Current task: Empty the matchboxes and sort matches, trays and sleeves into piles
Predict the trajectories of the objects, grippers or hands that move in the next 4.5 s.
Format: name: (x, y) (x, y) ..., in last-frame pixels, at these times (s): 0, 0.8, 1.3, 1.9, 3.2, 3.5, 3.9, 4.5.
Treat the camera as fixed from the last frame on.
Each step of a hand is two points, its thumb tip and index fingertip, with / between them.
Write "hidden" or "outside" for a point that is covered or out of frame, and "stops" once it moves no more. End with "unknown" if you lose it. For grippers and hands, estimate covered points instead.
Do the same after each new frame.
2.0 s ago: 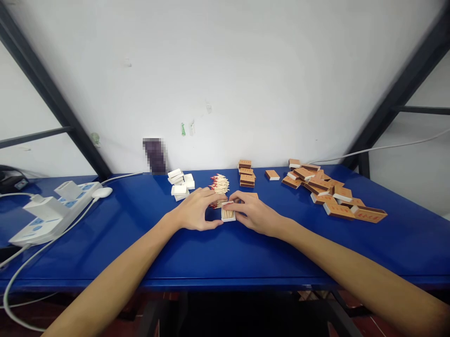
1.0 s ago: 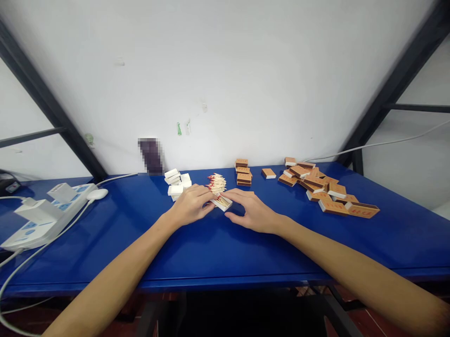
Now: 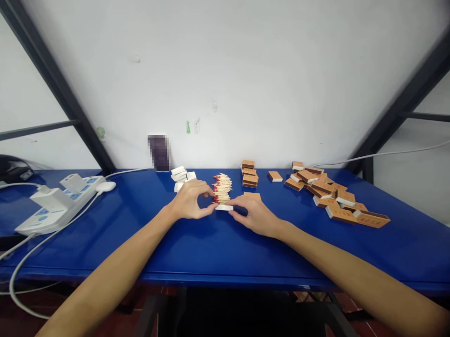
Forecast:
white matchbox tray: (224, 207) (224, 202) (222, 197) (198, 171) (180, 169) stops
brown matchbox sleeve: (252, 196) (252, 196) (252, 196) (253, 167) stops
brown matchbox sleeve: (275, 176) (275, 176) (275, 176) hidden (273, 180) (268, 184) (267, 183) (253, 209)
left hand: (217, 203)/(212, 199) (223, 213)/(227, 198) (221, 204)/(225, 194) (195, 173)/(199, 169) (177, 169)/(181, 166) (180, 170)/(183, 169) (178, 170)/(180, 167) (223, 222)/(228, 208)
right hand: (232, 211)/(223, 206) (241, 189)/(233, 188) (254, 200)/(252, 196) (253, 172)/(251, 168) (270, 184)/(267, 180) (266, 185)/(259, 181) (266, 186)/(259, 181) (254, 215)/(242, 210)

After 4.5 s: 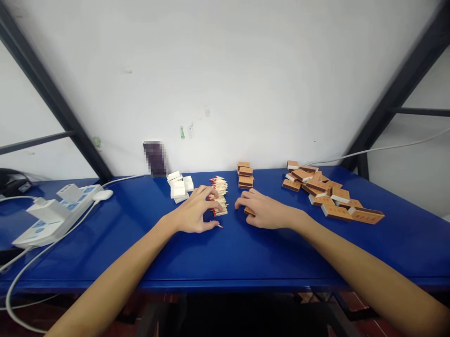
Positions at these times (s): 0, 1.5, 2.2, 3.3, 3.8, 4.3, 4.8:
brown matchbox sleeve: (250, 211) hidden hidden (258, 204) (258, 204) (258, 204) (251, 203)
single red-tipped match: (219, 226) (224, 202) (220, 218) hidden hidden hidden hidden
bunch of red-tipped matches: (221, 210) (221, 210) (221, 210) (217, 205) (216, 201) (215, 198) (220, 197)
left hand: (220, 225)/(224, 211) (227, 201)/(220, 196) (209, 186)/(204, 195) (205, 208)/(204, 211) (209, 201)/(206, 206) (208, 202)/(207, 206) (212, 204)/(210, 208)
right hand: (251, 217)/(239, 213) (224, 211)/(223, 209) (225, 218)/(225, 215) (221, 211)/(218, 210) (219, 208)/(218, 208) (218, 201)/(218, 203) (248, 207)/(244, 195)

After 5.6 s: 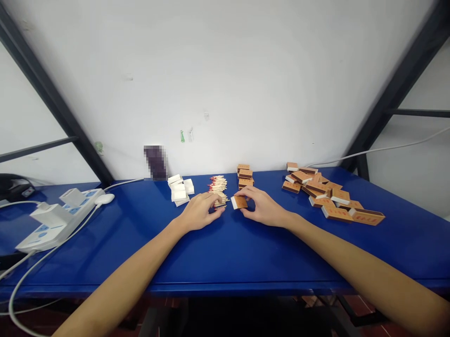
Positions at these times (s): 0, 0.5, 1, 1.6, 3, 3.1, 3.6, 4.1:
brown matchbox sleeve: (240, 202) (233, 206) (233, 209) (233, 204) (214, 208) (215, 209) (189, 185) (176, 185)
white matchbox tray: (234, 203) (224, 207) (222, 209) (223, 207) (228, 209) (229, 209) (229, 212) (230, 213)
left hand: (223, 209)/(221, 205) (227, 215)/(230, 199) (222, 212)/(226, 207) (226, 214)/(227, 201) (217, 218)/(218, 204) (218, 219)/(219, 204) (193, 190)/(192, 181) (180, 190)/(178, 182)
right hand: (242, 209)/(233, 198) (234, 211)/(226, 201) (231, 212)/(226, 208) (233, 201)/(228, 201) (237, 207)/(234, 205) (234, 212)/(229, 201) (234, 218)/(228, 208) (233, 220)/(230, 209)

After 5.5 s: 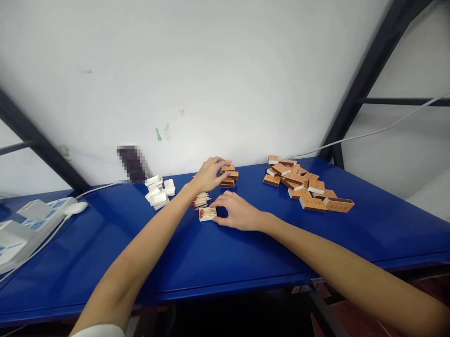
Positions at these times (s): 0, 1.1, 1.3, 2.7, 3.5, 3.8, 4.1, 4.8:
white matchbox tray: (207, 214) (197, 209) (197, 211) (192, 201) (138, 178) (148, 184) stops
left hand: (229, 172)/(231, 167) (194, 208)/(198, 202) (198, 210)/(201, 197) (196, 206)/(200, 194) (139, 177)/(144, 173) (153, 187)/(144, 185) (156, 192)/(154, 187) (156, 186)/(159, 186)
right hand: (212, 219)/(208, 211) (209, 202)/(208, 204) (215, 203)/(209, 201) (218, 207)/(211, 207) (206, 227)/(203, 228) (230, 192)/(224, 191) (271, 165)/(268, 164) (275, 174)/(281, 170)

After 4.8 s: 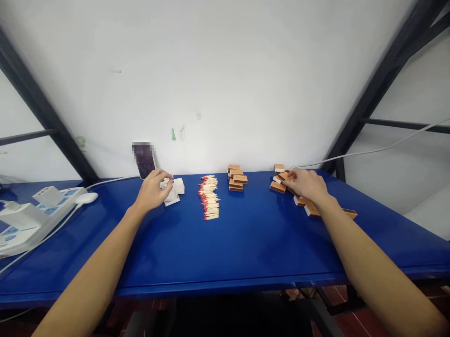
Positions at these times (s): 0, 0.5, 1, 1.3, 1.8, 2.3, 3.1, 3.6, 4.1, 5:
brown matchbox sleeve: (287, 177) (225, 197) (218, 205) (223, 205) (221, 205) (223, 208) (223, 209) (227, 208) (234, 205) (239, 202)
white matchbox tray: hidden (217, 198) (211, 206) (214, 202) (210, 205) (210, 209) (208, 210) (208, 209) (207, 208) (207, 205)
left hand: (170, 181)/(173, 182) (204, 205)/(208, 195) (214, 215)/(219, 201) (213, 212)/(220, 197) (217, 215)/(216, 198) (213, 218)/(212, 203) (210, 215)/(214, 212) (208, 207)/(211, 205) (210, 217)/(213, 203) (210, 213)/(213, 201)
right hand: (283, 180)/(288, 177) (234, 203)/(229, 198) (225, 213)/(226, 206) (228, 204)/(226, 201) (223, 214)/(220, 198) (223, 216)/(221, 204) (222, 212)/(223, 213) (229, 203)/(230, 211) (235, 207)/(235, 204) (241, 206)/(237, 200)

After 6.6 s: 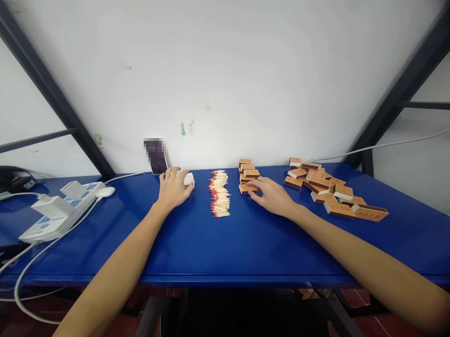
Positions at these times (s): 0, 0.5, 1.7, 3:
white matchbox tray: (188, 179) hidden (166, 182) (166, 182)
brown matchbox: hidden hidden (262, 175) (234, 197)
left hand: (190, 183)/(189, 172) (198, 182)/(193, 180) (192, 169)/(195, 175) (227, 206)/(231, 193)
right hand: (251, 191)/(247, 187) (272, 174)/(267, 172) (263, 182)/(254, 170) (231, 204)/(229, 190)

